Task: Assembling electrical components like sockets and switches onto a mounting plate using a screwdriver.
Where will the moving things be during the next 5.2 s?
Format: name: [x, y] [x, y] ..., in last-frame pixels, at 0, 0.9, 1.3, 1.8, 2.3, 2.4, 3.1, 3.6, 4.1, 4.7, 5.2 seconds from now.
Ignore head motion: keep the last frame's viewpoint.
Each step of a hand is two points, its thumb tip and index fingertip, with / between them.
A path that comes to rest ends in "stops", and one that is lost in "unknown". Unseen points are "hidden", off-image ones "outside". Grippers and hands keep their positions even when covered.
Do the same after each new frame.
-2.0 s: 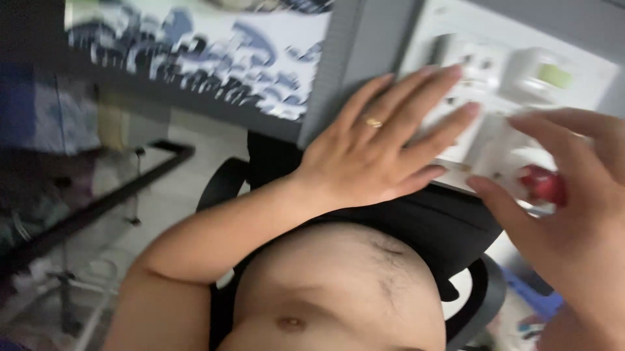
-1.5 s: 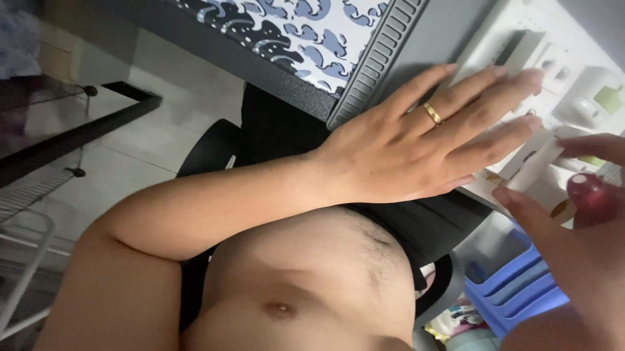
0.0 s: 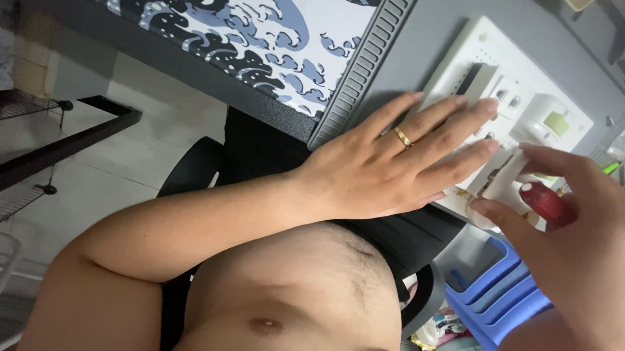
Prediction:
red-handled screwdriver: [547, 204] [524, 198] [590, 235] [624, 273] [547, 210] [563, 208] outside outside outside outside outside
left hand: [456, 170]/[495, 138] [461, 179]/[494, 141] [438, 192]/[496, 152] [489, 217]/[532, 170] [505, 205]/[529, 171] [503, 203]/[529, 172] [514, 211]/[535, 162] [509, 208]/[533, 161] [498, 207]/[534, 164] [511, 215]/[541, 167] outside
right hand: [475, 205]/[524, 153] [465, 199]/[517, 153] [527, 222]/[572, 161] [616, 252]/[584, 238] [531, 201]/[541, 197] [547, 202]/[546, 196] outside outside outside outside outside

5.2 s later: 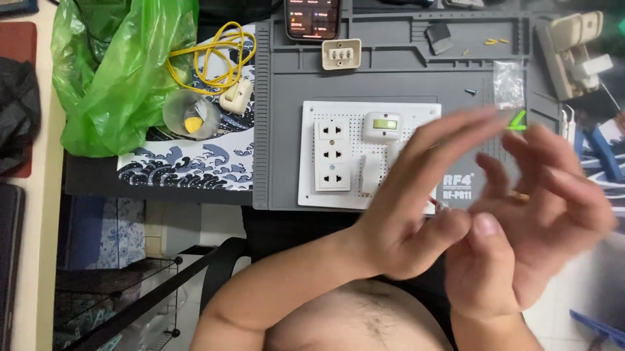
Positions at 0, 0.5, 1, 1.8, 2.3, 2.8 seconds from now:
red-handled screwdriver: [447, 210] [504, 227] [505, 211] [487, 204] [491, 221] [469, 205]
left hand: [453, 220]/[490, 125] [518, 203]/[590, 99] [506, 197]/[553, 112] [491, 223]/[523, 188] [475, 223]/[502, 203] [479, 216]/[489, 192]
right hand: [472, 214]/[536, 184] outside outside outside [468, 218]/[522, 232] [471, 209]/[515, 226]

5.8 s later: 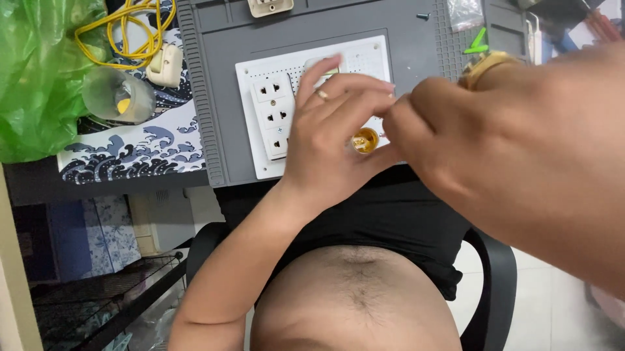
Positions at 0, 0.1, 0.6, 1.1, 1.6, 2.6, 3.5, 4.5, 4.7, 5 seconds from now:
red-handled screwdriver: hidden hidden [402, 127] [384, 136] [392, 133] [409, 128] [393, 133] [395, 136] [401, 134] [390, 136]
left hand: [420, 131]/[390, 113] [414, 140]/[406, 104] [413, 124]/[404, 109] [392, 137]/[403, 123] [390, 142]/[397, 134] [405, 136]/[392, 131] [380, 137]/[408, 131] [409, 137]/[394, 126] [394, 138]/[397, 124] [391, 141]/[404, 131]

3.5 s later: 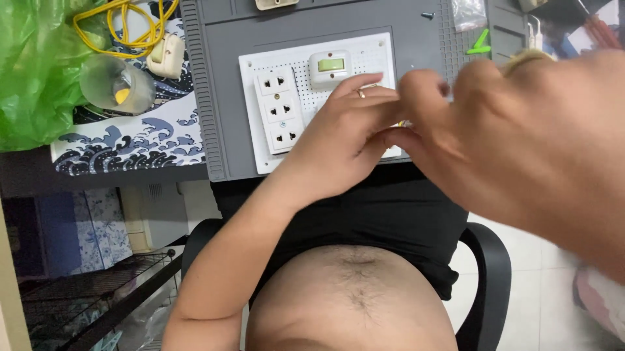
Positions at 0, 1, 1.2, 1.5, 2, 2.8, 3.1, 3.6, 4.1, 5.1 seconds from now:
red-handled screwdriver: [408, 124] [411, 126] [418, 124] [405, 127] [407, 125] [443, 108] [392, 134] [375, 144] [375, 144] hidden
left hand: [395, 128]/[424, 122] [427, 126]/[411, 115] [411, 128]/[416, 113] [407, 132]/[420, 121] [411, 129]/[421, 122] [389, 167]/[357, 104] [390, 156]/[350, 112] [391, 154]/[349, 114] [388, 159]/[351, 117] [400, 120]/[396, 116]
right hand: [409, 116]/[472, 116] [471, 113]/[451, 132] [458, 127]/[430, 133] [405, 134]/[468, 132] [417, 108]/[447, 108] [441, 107]/[435, 108] [404, 123]/[426, 127] [372, 144]/[433, 158] [415, 127]/[438, 148] [383, 107]/[400, 106]

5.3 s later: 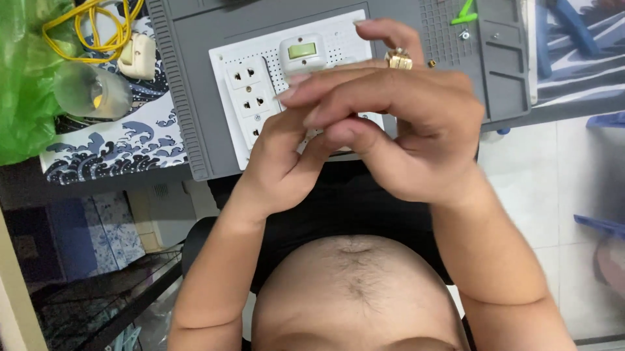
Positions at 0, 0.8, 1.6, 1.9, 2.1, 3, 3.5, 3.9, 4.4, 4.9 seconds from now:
red-handled screwdriver: hidden [333, 128] [330, 126] [328, 134] [330, 132] [317, 129] [310, 128] [304, 142] [297, 158] [330, 131]
left hand: [340, 128]/[348, 109] [339, 131]/[344, 106] [342, 121]/[346, 112] [345, 148]/[343, 120] [348, 137]/[341, 103] [299, 159]/[297, 118] [290, 141]/[300, 145] [289, 153]/[284, 130] [308, 137]/[301, 151] [339, 118]/[334, 105]
right hand: [327, 115]/[322, 125] [336, 114]/[310, 104] [325, 144]/[326, 102] [317, 143]/[338, 119] [328, 130]/[324, 109] [288, 146]/[280, 113] [298, 174]/[276, 120] [305, 153]/[282, 152] [287, 165]/[314, 130] [323, 129]/[340, 98]

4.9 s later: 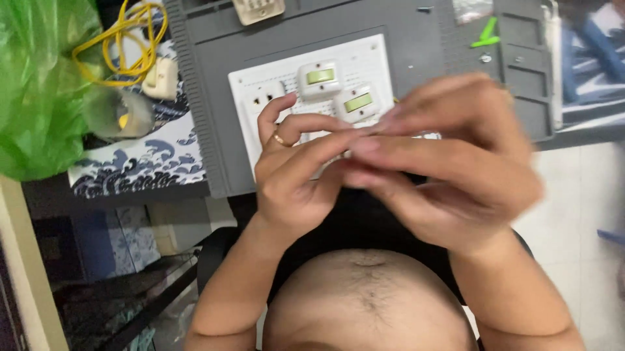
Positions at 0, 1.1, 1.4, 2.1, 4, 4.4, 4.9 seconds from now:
red-handled screwdriver: [350, 168] [329, 168] hidden hidden [341, 188] [361, 168] [360, 160]
left hand: [358, 150]/[353, 138] [313, 193]/[308, 156] [291, 152]/[294, 152] [347, 166]/[354, 144] [340, 190]/[346, 171] [360, 176]/[361, 150] [377, 176]/[362, 117]
right hand: [343, 170]/[362, 142] [347, 194]/[329, 174] [339, 174]/[312, 179] [344, 159]/[332, 177] [329, 206]/[333, 200] [365, 194]/[353, 179] [364, 173]/[386, 151]

